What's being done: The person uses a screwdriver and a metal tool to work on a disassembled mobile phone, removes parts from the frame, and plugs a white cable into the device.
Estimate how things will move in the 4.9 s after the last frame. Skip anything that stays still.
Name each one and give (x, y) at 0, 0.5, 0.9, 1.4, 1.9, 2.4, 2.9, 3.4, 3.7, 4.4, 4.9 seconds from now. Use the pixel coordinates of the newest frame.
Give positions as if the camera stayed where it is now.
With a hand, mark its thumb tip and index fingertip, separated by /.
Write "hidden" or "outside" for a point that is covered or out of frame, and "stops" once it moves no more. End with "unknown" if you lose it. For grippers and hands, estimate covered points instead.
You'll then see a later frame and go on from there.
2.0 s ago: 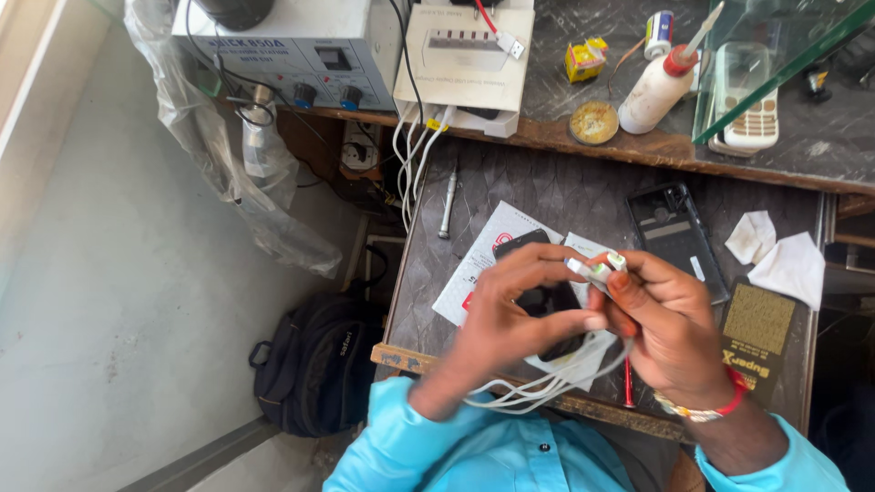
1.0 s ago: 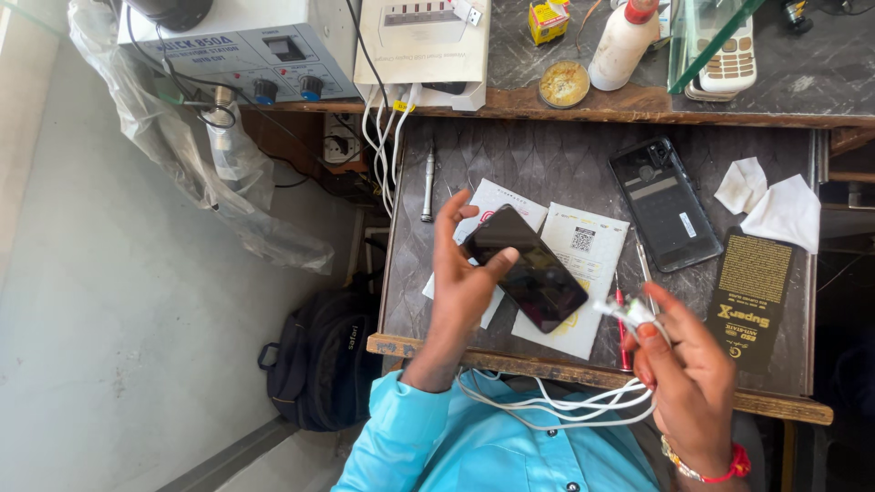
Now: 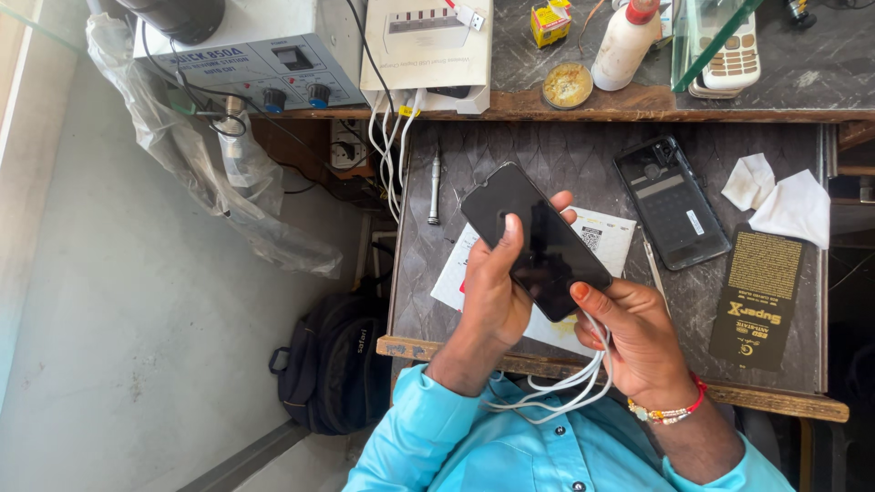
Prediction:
black smartphone: (536, 241) (477, 228) (488, 234) (503, 242) (501, 240) (497, 234) (504, 187) (560, 188) (551, 198) (552, 203) (589, 211)
bunch of white charging cables: (588, 373) (597, 385) (581, 389) (558, 393) (551, 389) (551, 392) (589, 366) (622, 369) (637, 351) (628, 346) (636, 340)
left hand: (509, 216)/(545, 201) (434, 199)/(481, 176) (452, 203)/(496, 188) (469, 209)/(507, 192) (471, 213)/(489, 189) (476, 209)/(485, 189) (494, 165)/(503, 138) (547, 162)/(578, 140) (537, 202)/(576, 174) (536, 199)/(561, 190) (591, 221)/(600, 206)
right hand: (585, 290)/(577, 305) (592, 303)/(596, 274) (583, 323)/(590, 303) (568, 319)/(577, 305) (568, 316)/(582, 308) (564, 304)/(571, 303) (580, 278)/(577, 270) (623, 194)/(549, 205) (588, 218)/(532, 228) (662, 182)/(632, 179) (629, 203)/(616, 187)

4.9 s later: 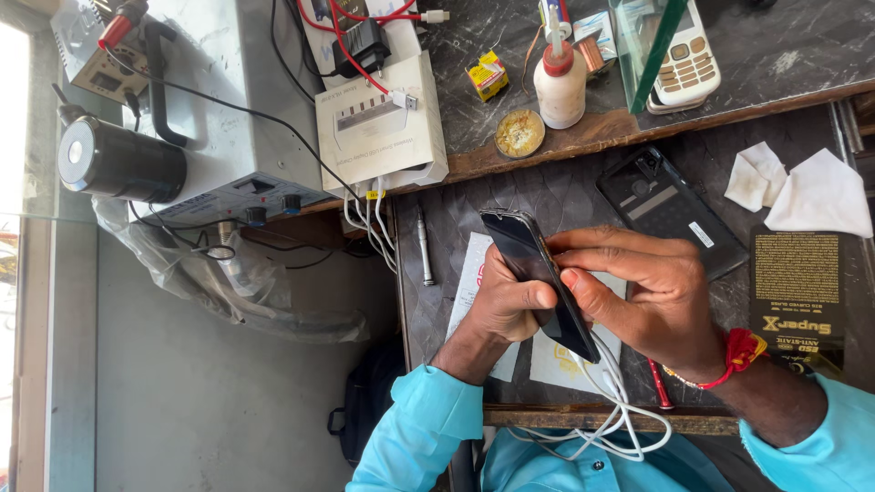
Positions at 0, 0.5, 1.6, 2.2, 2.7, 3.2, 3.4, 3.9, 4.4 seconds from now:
black smartphone: (540, 284) (538, 277) (563, 286) (523, 272) (522, 270) (532, 291) (524, 283) (524, 289) (527, 291)
bunch of white charging cables: (618, 414) (614, 407) (622, 451) (611, 463) (615, 459) (613, 468) (606, 462) (601, 454) (602, 443)
flat metal pry tool: (648, 311) (648, 311) (648, 311) (668, 333) (666, 329) (677, 344) (682, 324) (768, 215) (676, 225)
left hand: (549, 289)/(560, 264) (556, 288)/(565, 263) (597, 304)/(599, 271) (545, 267)/(538, 251) (540, 261)/(528, 241) (557, 293)/(541, 260) (545, 283)/(529, 256) stops
right hand: (575, 275)/(560, 256) (577, 268)/(559, 257) (623, 268)/(595, 244) (669, 372)/(699, 371) (651, 371)/(688, 376) (684, 381)/(703, 376) (707, 374)/(716, 364) (709, 271)/(713, 247) (611, 269)/(617, 244)

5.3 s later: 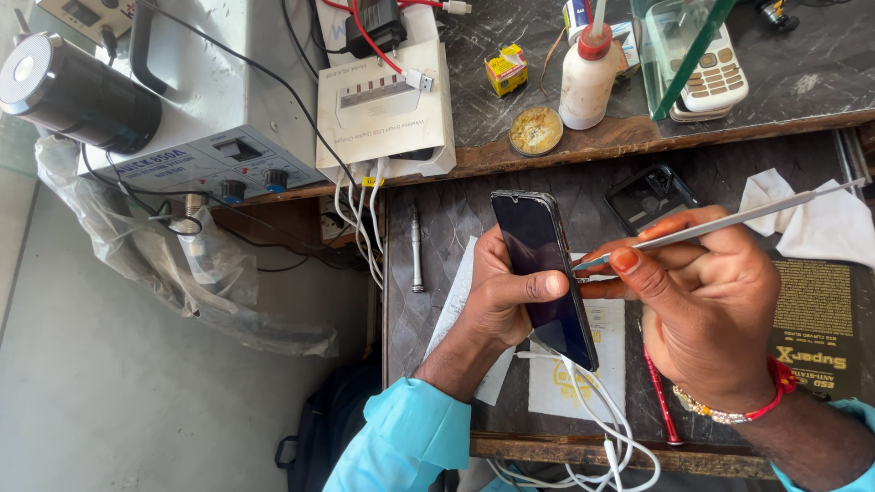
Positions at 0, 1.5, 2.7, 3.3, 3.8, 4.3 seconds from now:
flat metal pry tool: (722, 223) (724, 309) (714, 308) (712, 309) stops
right hand: (635, 262)/(655, 235) (629, 290)/(674, 262) (628, 288)/(676, 259) (631, 288)/(675, 259) (632, 291)/(678, 262) (634, 295)/(677, 264)

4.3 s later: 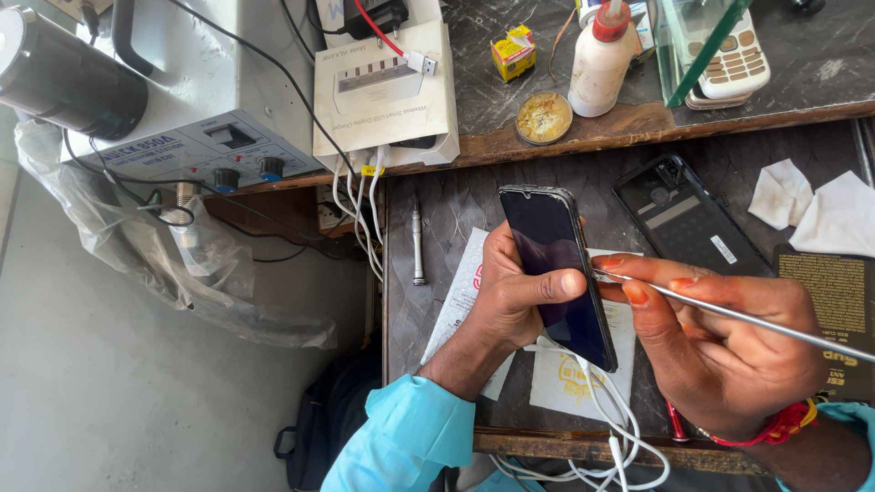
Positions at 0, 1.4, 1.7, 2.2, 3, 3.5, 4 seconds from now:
black smartphone: (558, 279) (560, 277) (561, 277) (559, 276) (558, 272) (538, 259) (544, 251)
bunch of white charging cables: (622, 435) (622, 433) (622, 433) (622, 433) (607, 432) (561, 420) (571, 414)
flat metal pry tool: (737, 314) (734, 315) (735, 316) (739, 314) (727, 297) (682, 259) (694, 228)
left hand: (581, 279)/(570, 234) (581, 277)/(574, 231) (583, 279)/(575, 228) (584, 276)/(574, 227) (585, 272)/(570, 229) (568, 267)/(555, 225) (580, 256)/(556, 227)
right hand: (651, 293)/(699, 262) (649, 290)/(700, 265) (649, 294)/(700, 269) (647, 289)/(695, 265) (647, 277)/(698, 255) (627, 248)/(674, 239) (642, 231)/(680, 222)

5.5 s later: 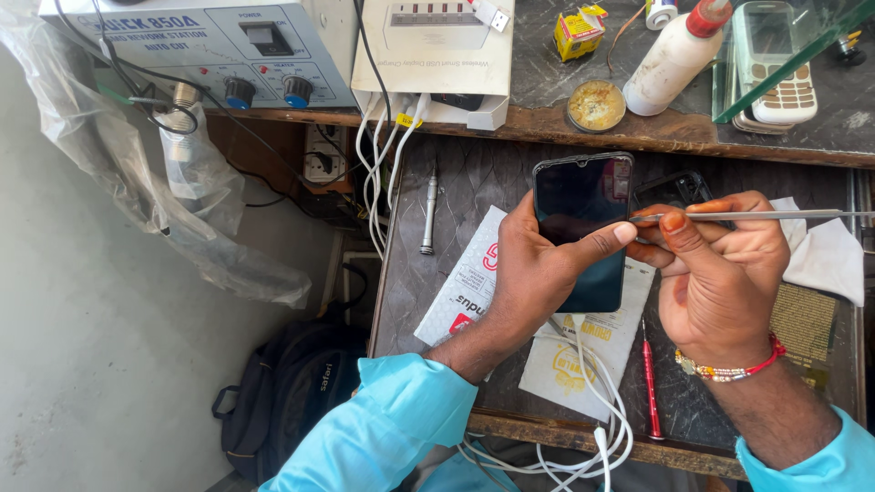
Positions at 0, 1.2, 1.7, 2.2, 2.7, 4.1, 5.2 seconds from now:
flat metal pry tool: (756, 216) (755, 217) (753, 217) (723, 214) (725, 215) (751, 216) (749, 218)

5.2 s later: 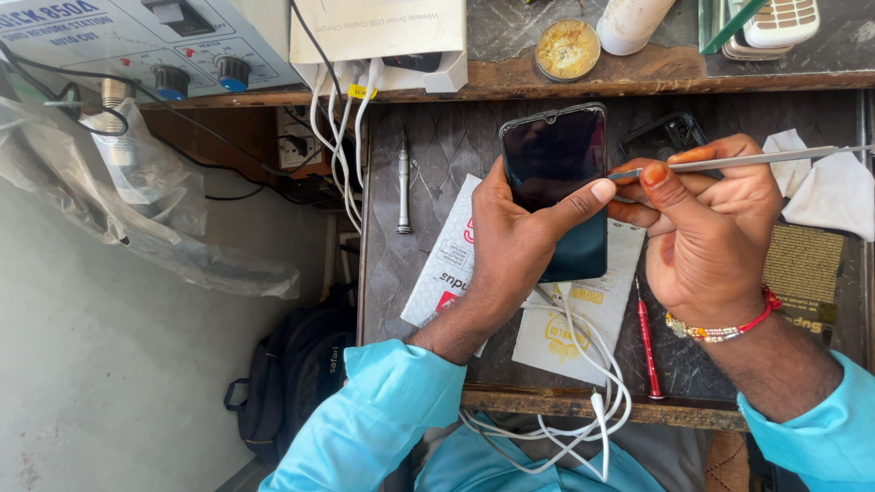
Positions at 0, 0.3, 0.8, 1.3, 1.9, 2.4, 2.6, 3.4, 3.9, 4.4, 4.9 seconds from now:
left hand: (607, 187)/(578, 156) (530, 158)/(566, 157) (463, 168)/(538, 132) (468, 171)/(508, 144) (464, 170)/(512, 140) (460, 168)/(521, 131) (460, 168)/(529, 123) (460, 167)/(519, 126) stops

